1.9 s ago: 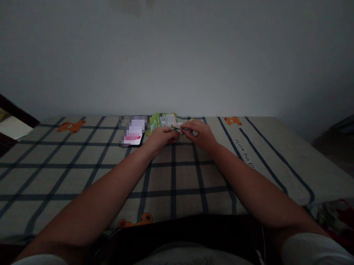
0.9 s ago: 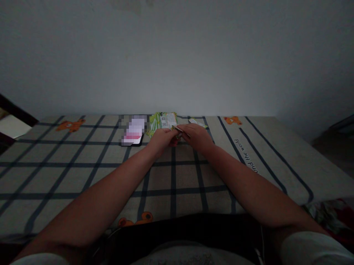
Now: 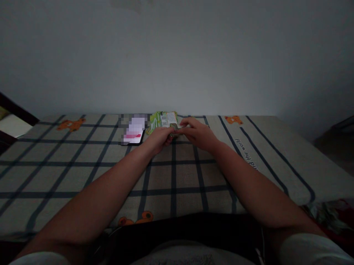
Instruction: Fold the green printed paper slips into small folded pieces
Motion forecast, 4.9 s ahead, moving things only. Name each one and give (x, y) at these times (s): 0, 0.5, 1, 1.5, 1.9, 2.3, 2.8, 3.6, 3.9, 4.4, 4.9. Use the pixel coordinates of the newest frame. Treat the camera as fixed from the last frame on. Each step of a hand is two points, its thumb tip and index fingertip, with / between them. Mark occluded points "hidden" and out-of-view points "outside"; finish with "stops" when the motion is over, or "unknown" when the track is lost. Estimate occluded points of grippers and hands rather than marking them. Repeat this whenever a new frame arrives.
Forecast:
left hand: (175, 133)/(174, 133) (175, 134)/(175, 135) (180, 132)/(175, 137) (183, 130)/(180, 137) (181, 133)/(180, 138) (181, 133)/(179, 138) (182, 133)/(180, 139) (185, 137)/(183, 139) (183, 131)/(179, 136) (183, 128)/(182, 131) (182, 127)/(179, 134)
right hand: (184, 133)/(178, 133) (185, 136)/(181, 134) (183, 131)/(181, 118) (181, 128)/(177, 120) (182, 130)/(179, 121) (181, 130)/(179, 122) (180, 130)/(180, 122) (181, 130)/(181, 123) (182, 129)/(182, 122) (179, 133)/(178, 127) (181, 130)/(179, 130)

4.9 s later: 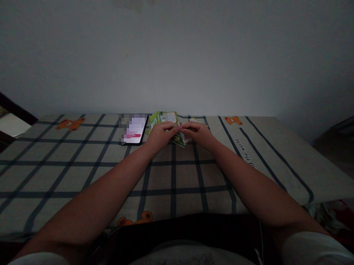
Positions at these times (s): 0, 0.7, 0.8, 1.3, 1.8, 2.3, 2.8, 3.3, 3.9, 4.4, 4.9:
left hand: (182, 127)/(178, 135) (182, 126)/(181, 127) (182, 126)/(181, 127) (182, 126)/(180, 126) (180, 126)/(178, 128) (180, 130)/(183, 125) (177, 131)/(182, 128) (180, 126)/(179, 131) (181, 130)/(179, 133) (180, 127)/(176, 131) (183, 128)/(177, 134)
right hand: (180, 131)/(179, 131) (181, 129)/(182, 132) (181, 130)/(182, 133) (180, 129)/(182, 133) (179, 132)/(181, 134) (185, 125)/(185, 127) (182, 129)/(182, 131) (183, 127)/(185, 132) stops

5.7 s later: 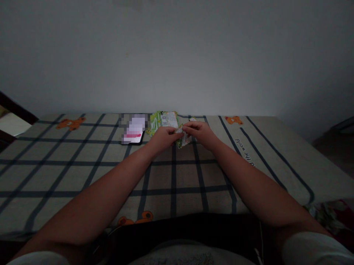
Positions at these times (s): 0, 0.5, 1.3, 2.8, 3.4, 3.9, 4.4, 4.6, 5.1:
small green printed paper slip: (183, 137) (183, 136) (180, 132) (182, 129) (185, 130) (186, 130) (183, 126) stops
left hand: (184, 134)/(179, 140) (185, 135)/(179, 142) (180, 128)/(172, 136) (180, 123)/(182, 130) (182, 126)/(184, 128) (182, 127)/(185, 131) (179, 123)/(182, 127) stops

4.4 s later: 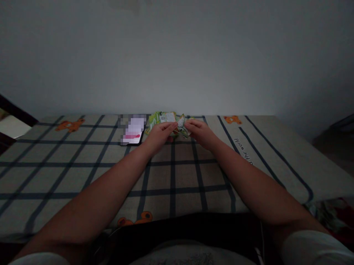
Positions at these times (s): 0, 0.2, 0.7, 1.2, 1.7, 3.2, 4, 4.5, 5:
small green printed paper slip: (182, 127) (182, 128) (183, 128) (181, 129) (181, 133) (182, 133) (183, 135) (181, 137) (179, 137)
left hand: (179, 123)/(181, 127) (179, 124)/(181, 130) (180, 126)/(182, 127) (180, 127)/(179, 129) (183, 131)/(176, 134) (182, 130)/(179, 133) (181, 130)/(181, 134) (181, 128)/(180, 134) (180, 128)/(178, 135)

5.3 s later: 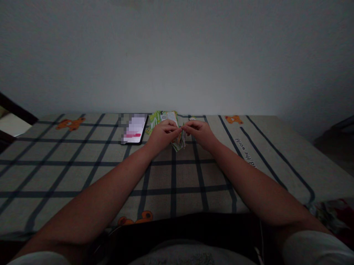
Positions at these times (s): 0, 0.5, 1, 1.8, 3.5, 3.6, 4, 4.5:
small green printed paper slip: (180, 138) (179, 139) (179, 139) (179, 130) (180, 126) stops
left hand: (183, 130)/(180, 137) (182, 130)/(179, 137) (183, 131)/(179, 137) (176, 123)/(177, 127) (182, 127)/(178, 116) stops
right hand: (182, 128)/(183, 131) (182, 127)/(181, 130) (183, 126)/(182, 130) (181, 127)/(181, 127) (183, 125)/(185, 123) (182, 125)/(184, 123) (185, 122)/(187, 121) (184, 123)/(187, 121)

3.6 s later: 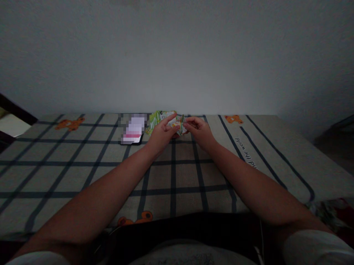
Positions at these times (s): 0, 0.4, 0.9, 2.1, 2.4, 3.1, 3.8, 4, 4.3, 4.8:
small green printed paper slip: (179, 126) (180, 124) (180, 124) (181, 127) (179, 127) (181, 128) (181, 130) (181, 132) (180, 134) (181, 136)
left hand: (181, 127)/(177, 115) (182, 127)/(178, 116) (182, 129)/(176, 114) (182, 126)/(181, 128) (178, 124)/(177, 128) (180, 127)/(179, 129) (181, 127)/(179, 130) (182, 128)/(179, 131) (183, 128)/(180, 133) (185, 131)/(181, 136)
right hand: (182, 125)/(184, 123) (185, 122)/(187, 121) (184, 122)/(187, 121) (182, 128)/(185, 119) (182, 125)/(181, 128) (182, 126)/(182, 130) stops

